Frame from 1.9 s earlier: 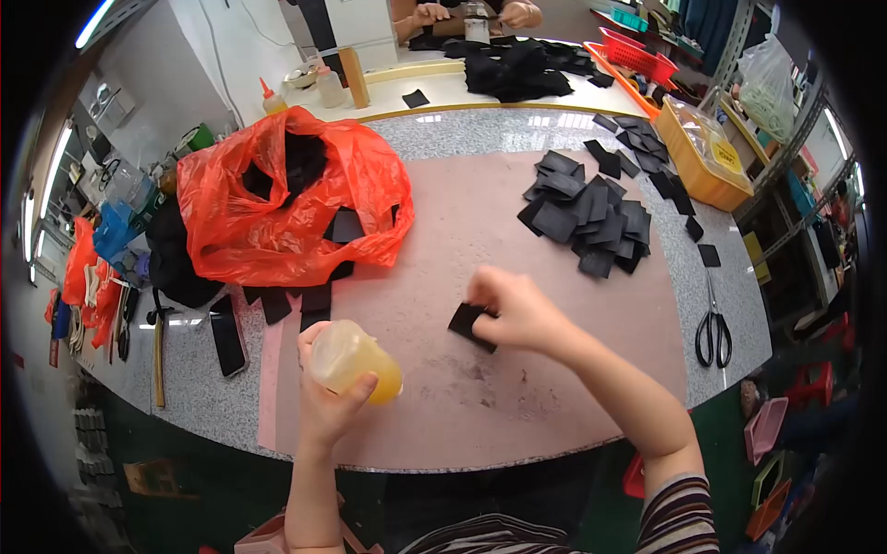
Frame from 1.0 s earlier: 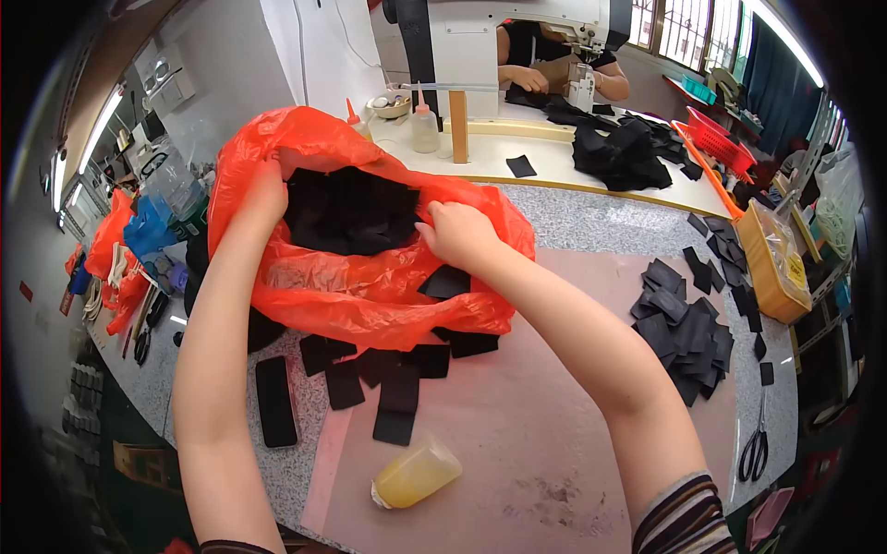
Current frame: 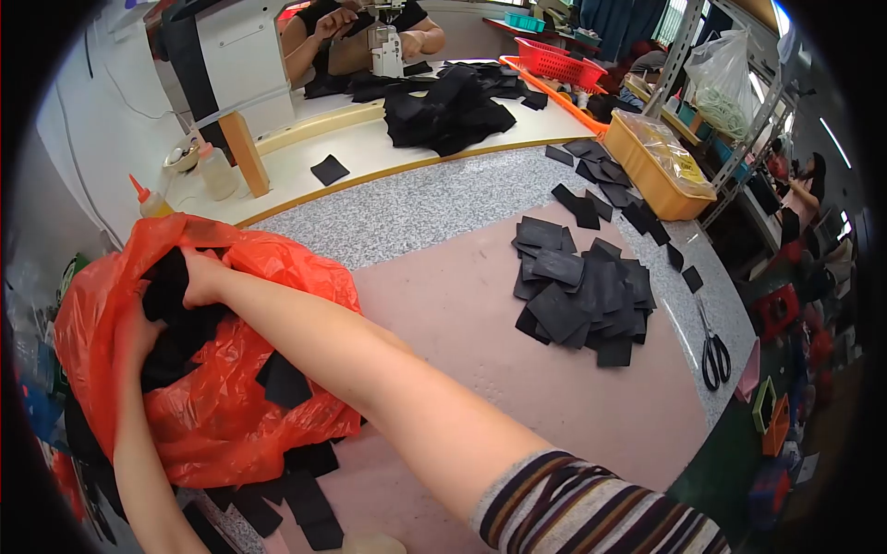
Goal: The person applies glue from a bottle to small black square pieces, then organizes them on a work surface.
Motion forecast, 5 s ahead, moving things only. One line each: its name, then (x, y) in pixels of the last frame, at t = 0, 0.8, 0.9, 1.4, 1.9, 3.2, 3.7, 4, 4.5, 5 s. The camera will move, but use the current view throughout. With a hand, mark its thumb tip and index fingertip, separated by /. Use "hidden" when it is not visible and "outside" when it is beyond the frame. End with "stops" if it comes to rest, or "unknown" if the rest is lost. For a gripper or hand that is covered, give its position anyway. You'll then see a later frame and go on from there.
glue bottle with yellow glue: (371, 546) (371, 546) (365, 542) (339, 529) outside outside outside outside (519, 521) (577, 516)
red plastic bag: (208, 353) (205, 372) stops
bunch of black square pieces: (173, 298) (390, 427) (452, 447) (435, 469) stops
black square piece: hidden hidden hidden (576, 483) outside (532, 550) (590, 391) (614, 350) stops
black square piece: hidden hidden hidden hidden (595, 479) (595, 479) (595, 479) (585, 477) (610, 510) (606, 511)
left hand: (162, 327)/(142, 279) (447, 519)/(435, 487) (492, 530)/(470, 476) outside outside outside outside outside (580, 553)/(571, 509) (627, 527)/(629, 503)
right hand: (188, 311)/(184, 241) (465, 511)/(464, 424) (533, 523)/(532, 426) (598, 509)/(602, 492) outside outside (634, 408)/(630, 393) (596, 509)/(605, 484) (627, 505)/(632, 495) (619, 533)/(620, 521)

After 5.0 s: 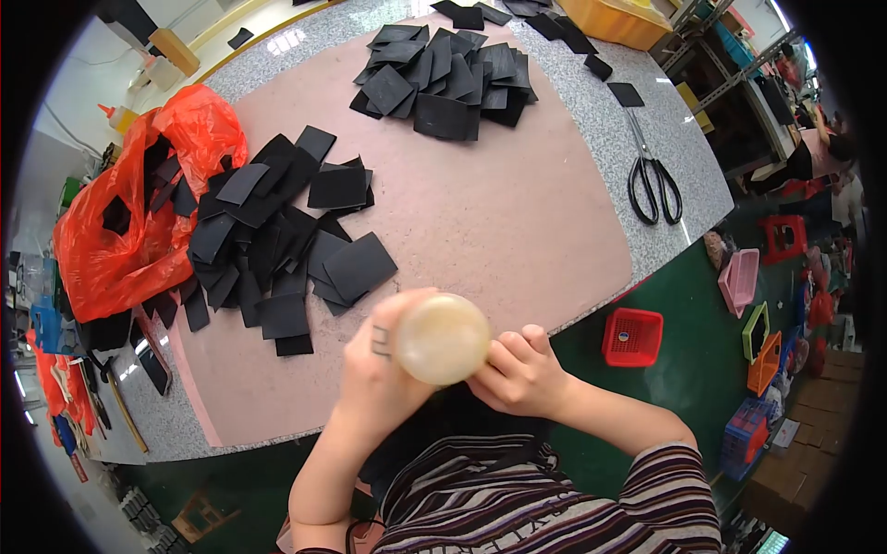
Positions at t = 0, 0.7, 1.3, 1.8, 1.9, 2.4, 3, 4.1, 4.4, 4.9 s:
glue bottle with yellow glue: (441, 339) (248, 368) (232, 299) (356, 304) (371, 302) (425, 352) (241, 354) (451, 352) (425, 366) (243, 354)
black square piece: (428, 318) (420, 318) (436, 104) (436, 104) (436, 104) (436, 104) (436, 104) hidden hidden hidden
black square piece: (360, 267) (360, 267) (356, 269) (435, 313) (441, 313) (448, 306) (416, 262) (445, 130) stops
black square piece: hidden hidden hidden (365, 259) (365, 259) (365, 259) (365, 259) (407, 298) (423, 307) (393, 239)
left hand: (453, 352)/(423, 295) (278, 381)/(203, 324) (200, 312)/(232, 263) (325, 304)/(365, 275) (354, 301)/(374, 275) (445, 355)/(414, 300) (252, 368)/(207, 303) (454, 360)/(435, 303) (439, 371)/(410, 312) (277, 356)/(210, 315)
right hand: (470, 370)/(464, 348) (432, 292)/(418, 266) (385, 266)/(374, 256) (457, 342)/(459, 325) (461, 374)/(460, 353) (463, 371)/(458, 349) (417, 261)/(400, 232) (463, 378)/(456, 350) (464, 370)/(455, 348) (421, 237)/(417, 225)

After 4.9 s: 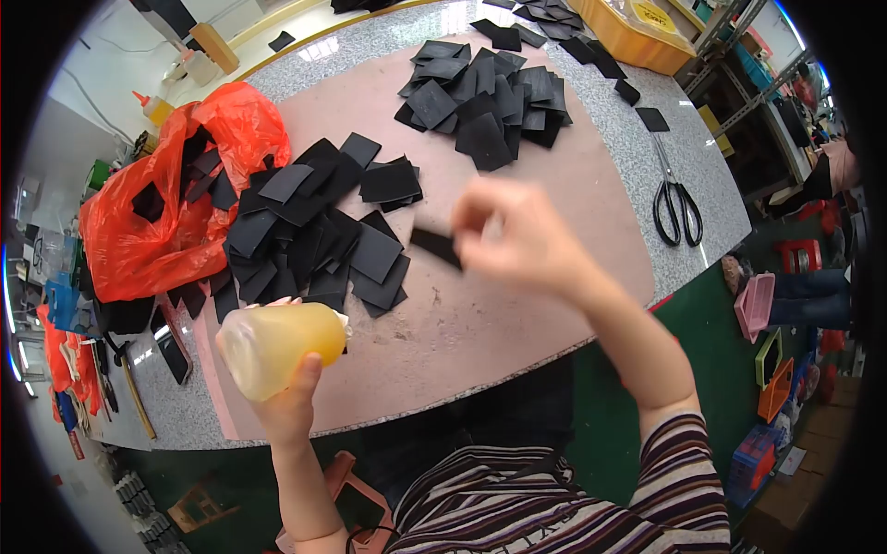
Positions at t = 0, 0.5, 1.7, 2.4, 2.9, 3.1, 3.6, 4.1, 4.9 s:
glue bottle with yellow glue: (283, 346) (339, 299) (511, 293) (302, 303) (328, 306) (318, 307) (331, 295) (290, 298) (390, 285)
black square piece: (437, 247) (460, 129) (460, 129) (460, 129) hidden hidden hidden hidden hidden
black square piece: (388, 183) (378, 183) hidden (465, 249) hidden hidden hidden hidden hidden
black square piece: hidden hidden (396, 166) (396, 166) (393, 150) (401, 152) (401, 152) (413, 241) (449, 305)
left hand: (318, 350)/(250, 306) (350, 309)/(324, 253) (504, 304)/(502, 257) (335, 313)/(265, 260) (349, 319)/(301, 268) (331, 318)/(295, 266) (321, 303)/(311, 255) (261, 307)/(290, 262) (415, 293)/(386, 246)
right hand: (467, 246)/(464, 235) (381, 179)/(384, 173) (512, 353)/(512, 329) (483, 246)/(485, 226) (401, 184)/(400, 168) (415, 107)/(424, 91) (406, 133)/(399, 121) (458, 260)/(444, 249) (488, 356)/(484, 333)

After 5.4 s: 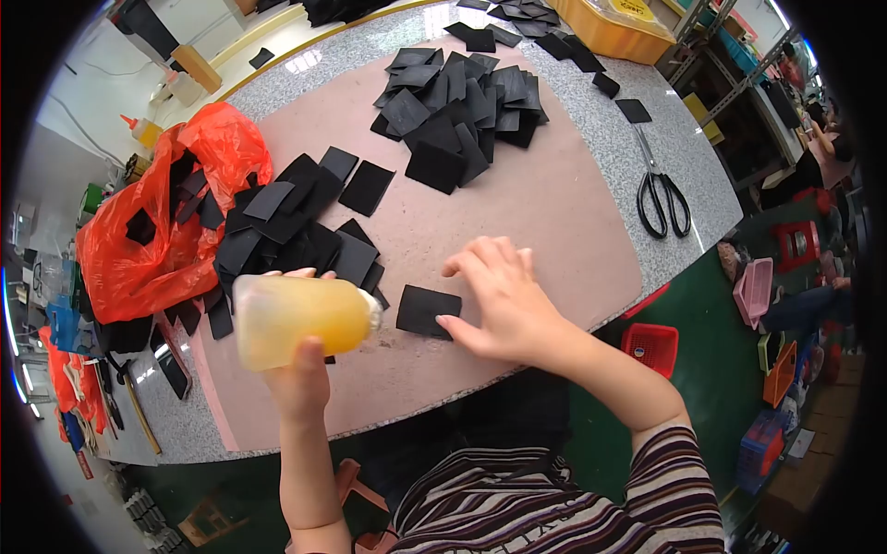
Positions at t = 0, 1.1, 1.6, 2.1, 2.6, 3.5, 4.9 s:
glue bottle with yellow glue: (304, 320) (378, 283) (390, 271) (283, 299) (254, 337) (442, 318) (310, 297)
black square piece: (428, 312) (438, 98) (438, 98) (438, 98) hidden hidden hidden
black square piece: (366, 187) (449, 298) (441, 296) (435, 295) (424, 129) stops
black square piece: hidden hidden hidden (351, 253) (334, 275) (437, 269) (495, 142)
black square piece: hidden hidden hidden hidden hidden (359, 276) (431, 267)
left hand: (308, 339)/(270, 271) (358, 283)/(380, 254) (416, 282)/(385, 241) (287, 316)/(249, 250) (219, 353)/(250, 300) (466, 332)/(437, 278) (261, 304)/(312, 260)
right hand: (450, 316)/(458, 298) (459, 292)/(455, 270) (473, 351)/(468, 330) (449, 286)/(447, 264) (368, 254)/(345, 247) (479, 368)/(473, 340) (458, 306)/(434, 287)

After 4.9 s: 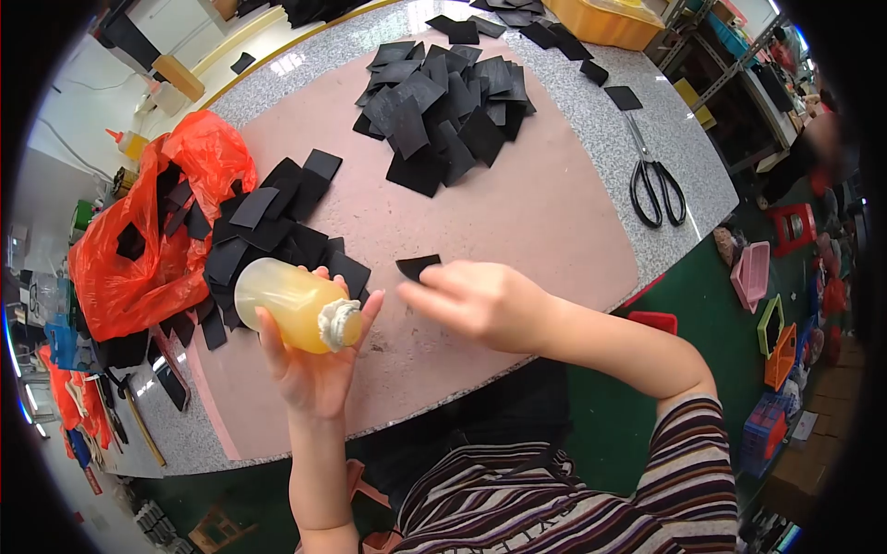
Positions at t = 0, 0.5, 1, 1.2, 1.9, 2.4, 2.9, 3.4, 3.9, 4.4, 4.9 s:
glue bottle with yellow glue: (297, 306) (390, 288) (451, 344) (305, 316) (288, 347) (350, 297) (415, 304) (281, 318) (231, 366) (288, 336) (419, 331)
black square piece: (419, 269) (463, 315) (451, 300) (447, 312) (430, 93) (430, 93) hidden hidden hidden hidden hidden
black square piece: (348, 274) (348, 274) (348, 274) (348, 274) (323, 290) (435, 300) (432, 304) (429, 308) (425, 232) (423, 159) (421, 99)
black square piece: hidden hidden hidden hidden hidden hidden (352, 298) (352, 298) (352, 298) (414, 318) (414, 320)
left hand: (248, 316)/(297, 269) (397, 295)/(388, 256) (459, 350)/(438, 300) (348, 325)/(291, 277) (255, 361)/(282, 311) (312, 299)/(359, 265) (431, 317)/(403, 272) (304, 320)/(244, 278) (214, 378)/(203, 335) (246, 349)/(290, 298) (439, 338)/(403, 294)
right hand: (448, 307)/(422, 289) (476, 376)/(470, 340) (480, 367)/(476, 346) (471, 349)/(475, 329) (369, 294)/(345, 284) (439, 350)/(431, 317) (461, 365)/(465, 327) (454, 317)/(457, 294) (367, 210)/(346, 183) (460, 354)/(437, 338) (468, 377)/(453, 350)

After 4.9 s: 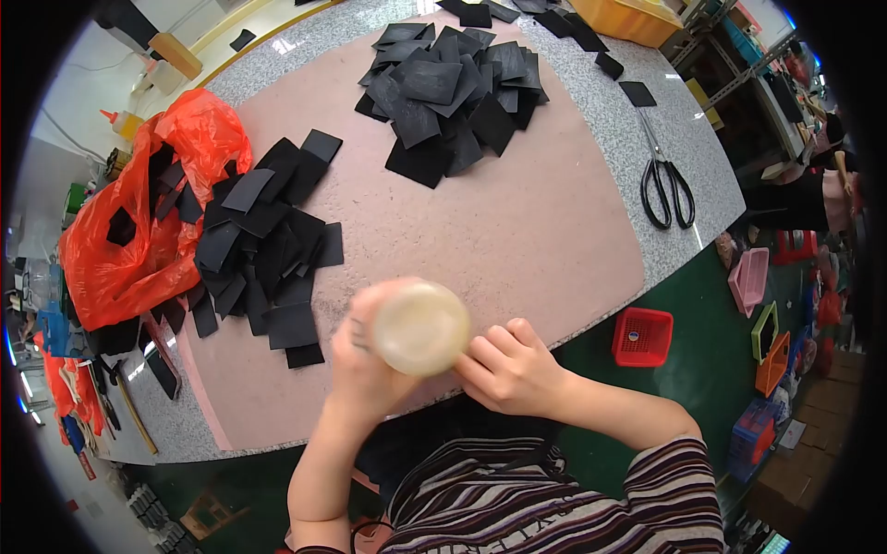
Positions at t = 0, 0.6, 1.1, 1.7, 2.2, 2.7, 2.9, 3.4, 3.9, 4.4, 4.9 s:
glue bottle with yellow glue: (420, 328) (247, 348) (273, 371) (221, 340) (256, 351) (406, 334) (338, 288) (256, 335) (268, 361) (320, 315) (398, 307)
black square piece: (413, 313) (413, 316) (428, 82) (428, 82) (428, 82) (428, 82) (428, 82) (428, 82) hidden hidden hidden
black square piece: hidden hidden hidden (290, 195) (391, 305) (402, 305) (406, 305) (393, 317) (392, 108) stops
black square piece: hidden hidden hidden hidden (302, 172) (302, 172) (302, 172) (302, 172) (292, 180) (413, 313) (447, 312)
left hand: (440, 335)/(404, 289) (285, 348)/(210, 309) (276, 389)/(248, 326) (197, 355)/(211, 308) (227, 374)/(253, 305) (426, 339)/(375, 280) (375, 295)/(325, 261) (302, 333)/(221, 296) (305, 370)/(235, 325) (285, 328)/(323, 277) (414, 320)/(385, 267)
right hand: (467, 374)/(453, 347) (432, 310)/(428, 287) (277, 224)/(235, 190) (300, 205)/(274, 190) (413, 296)/(415, 285) (441, 371)/(432, 342) (440, 364)/(429, 340) (411, 309)/(403, 289) (315, 191)/(307, 187) (412, 296)/(406, 267) (445, 375)/(440, 344)

